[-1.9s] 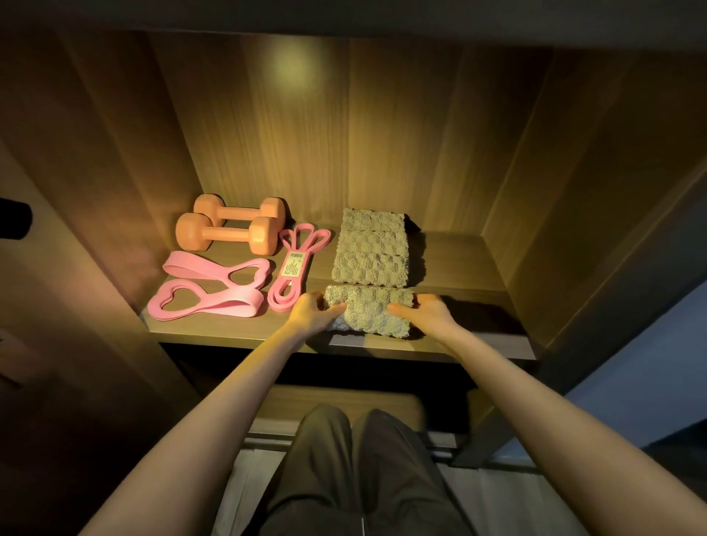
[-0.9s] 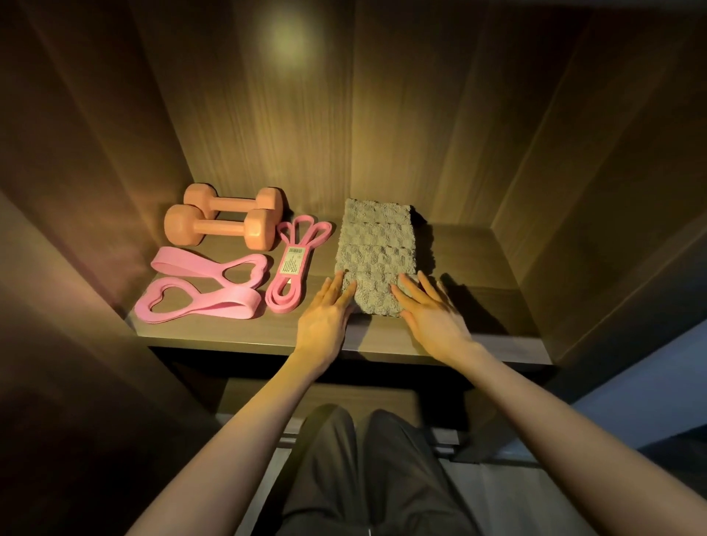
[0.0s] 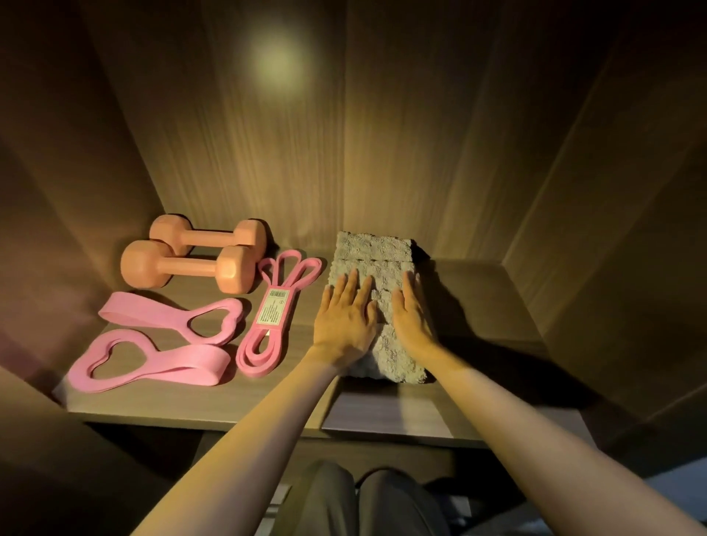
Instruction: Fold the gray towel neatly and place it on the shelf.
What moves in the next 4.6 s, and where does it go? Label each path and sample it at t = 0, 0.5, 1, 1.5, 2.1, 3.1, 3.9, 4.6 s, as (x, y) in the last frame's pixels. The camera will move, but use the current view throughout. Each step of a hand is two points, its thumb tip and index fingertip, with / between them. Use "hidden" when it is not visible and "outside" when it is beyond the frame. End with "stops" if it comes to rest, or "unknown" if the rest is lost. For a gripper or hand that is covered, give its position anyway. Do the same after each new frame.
folded gray textured towel: (381, 354) (368, 350) stops
left hand: (371, 300)/(366, 271) (359, 298)/(354, 269) (356, 299)/(353, 271) (355, 299)/(351, 271) (356, 299)/(351, 272) (360, 313)/(350, 267) (455, 485)/(444, 408) (680, 365)/(632, 291)
right hand: (395, 289)/(406, 269) (381, 289)/(398, 262) (372, 269)/(384, 250) (359, 263)/(336, 236) (385, 265)/(367, 239) (396, 325)/(402, 279) (516, 502)/(512, 428) outside/(694, 322)

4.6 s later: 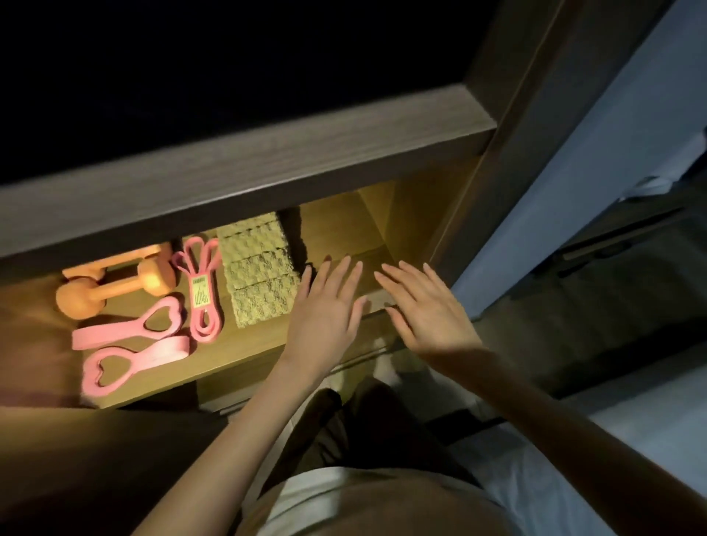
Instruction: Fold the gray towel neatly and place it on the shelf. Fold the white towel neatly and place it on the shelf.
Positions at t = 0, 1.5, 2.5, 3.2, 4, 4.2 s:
white towel with gold logo: hidden outside (660, 110) outside outside outside
left hand: (364, 295)/(357, 261) outside (674, 115)/(651, 101) outside outside/(694, 18) (693, 53)/(667, 44)
right hand: (388, 306)/(377, 270) outside (685, 138)/(664, 124) outside outside outside

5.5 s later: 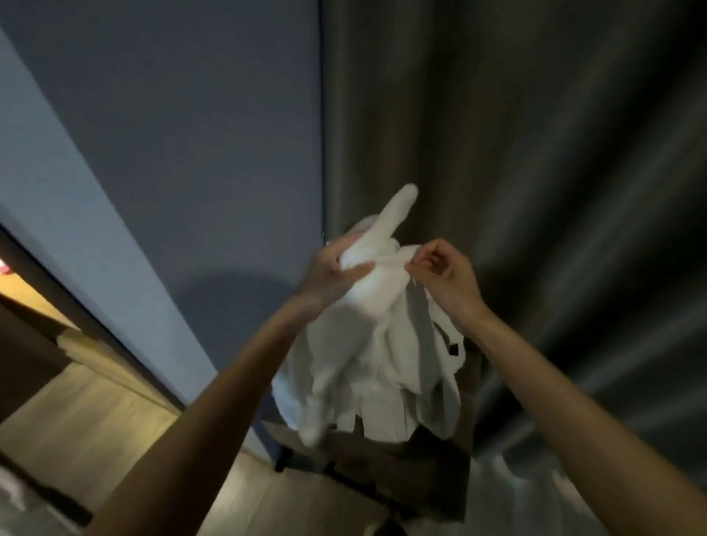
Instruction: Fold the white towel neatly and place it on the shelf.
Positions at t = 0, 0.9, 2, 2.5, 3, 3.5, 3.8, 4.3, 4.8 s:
white towel with gold logo: (373, 332) (373, 321) (447, 334) (424, 335) (383, 330) (373, 332) (371, 343) (413, 315) (372, 299)
left hand: (374, 265)/(366, 234) (306, 156)/(296, 150) (416, 227)/(405, 215) (421, 230)/(428, 216) (333, 258)/(348, 218) (319, 202)/(316, 205) (269, 207)/(266, 209) (407, 183)/(409, 183) (285, 104)/(295, 109)
right hand: (407, 268)/(415, 265) (473, 206)/(456, 195) (491, 258)/(491, 243) (438, 223)/(419, 231) (412, 219)/(405, 221) (406, 302)/(405, 295) (433, 276)/(432, 270) (420, 167)/(438, 170) (401, 247)/(422, 249)

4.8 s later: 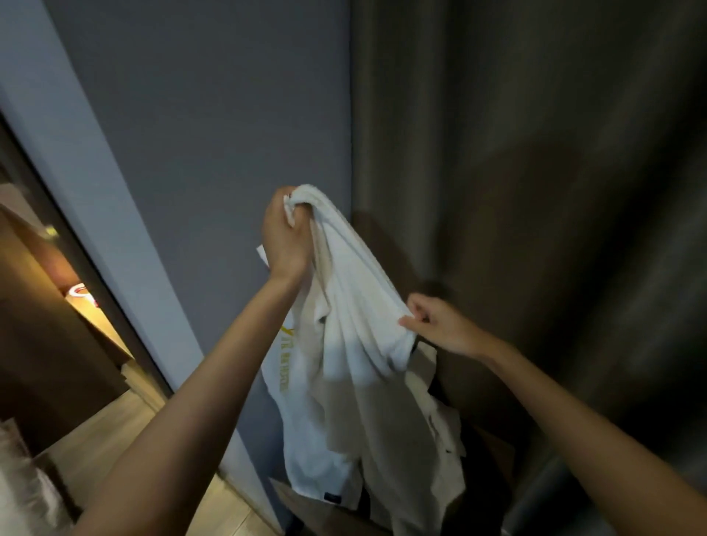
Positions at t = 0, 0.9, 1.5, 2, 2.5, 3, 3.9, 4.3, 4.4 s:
white towel with gold logo: (373, 365) (397, 381) (398, 356) (402, 369) (406, 369) (415, 389) (401, 390) (419, 405) (424, 408)
left hand: (300, 198)/(308, 201) (373, 250)/(381, 255) (363, 246)/(349, 201) (375, 232)/(391, 230) (355, 255)/(345, 214) (411, 258)/(423, 260) (343, 247)/(345, 238) (437, 314)/(438, 284) (434, 309)/(428, 296)
right hand: (402, 318)/(421, 321) (403, 299)/(416, 296) (461, 231)/(441, 218) (416, 272)/(415, 263) (472, 260)/(467, 269) (437, 276)/(438, 265) (443, 330)/(460, 332) (441, 307)/(454, 309) (443, 317)/(459, 308)

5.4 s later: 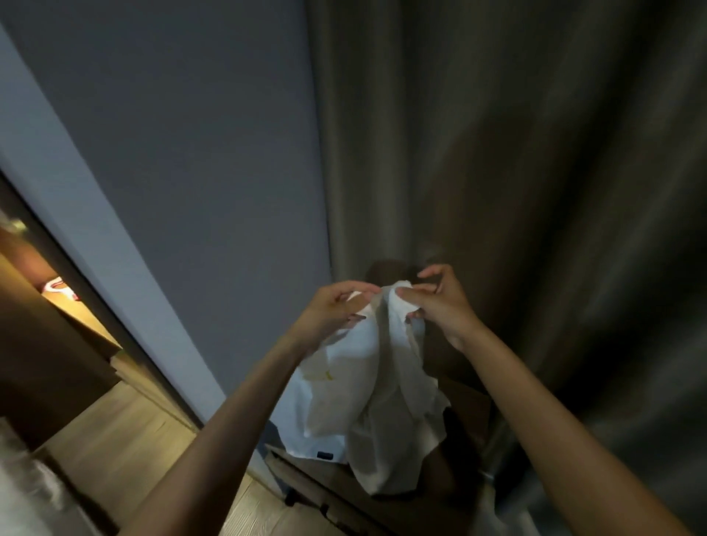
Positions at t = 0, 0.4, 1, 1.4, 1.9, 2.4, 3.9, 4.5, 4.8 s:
white towel with gold logo: (376, 387) (386, 401) (389, 402) (397, 398) (433, 396) (473, 343) (480, 389) (458, 394) (453, 398)
left hand: (369, 295)/(379, 291) (400, 327)/(410, 311) (402, 328)/(403, 326) (416, 339)/(415, 326) (432, 394)/(434, 359) (432, 323)/(423, 300) (467, 333)/(465, 332) (458, 346)/(450, 344) (460, 350)/(446, 337)
right hand: (398, 292)/(420, 274) (411, 322)/(416, 310) (417, 330)/(410, 321) (457, 326)/(445, 325) (531, 275)/(519, 273) (600, 169)/(588, 162) (581, 278)/(571, 269) (568, 296)/(556, 286) (565, 305)/(557, 295)

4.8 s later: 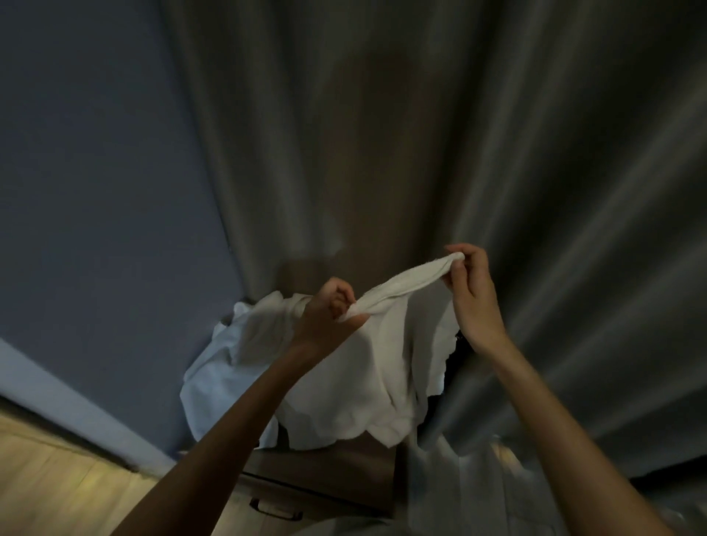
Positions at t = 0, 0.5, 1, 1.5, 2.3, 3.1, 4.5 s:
white towel with gold logo: (362, 365) (370, 360) (381, 371) (374, 358) (342, 311) (334, 343) (358, 320)
left hand: (366, 316)/(351, 305) (357, 301)/(361, 300) (395, 333)/(382, 310) (351, 321)/(342, 326) (304, 176)/(303, 175) (346, 220)/(346, 224) (347, 253)/(354, 241)
right hand: (452, 259)/(445, 249) (431, 266)/(437, 254) (418, 251)/(425, 247) (446, 246)/(450, 243) (474, 220)/(477, 207) (415, 283)/(417, 250) (467, 216)/(461, 208)

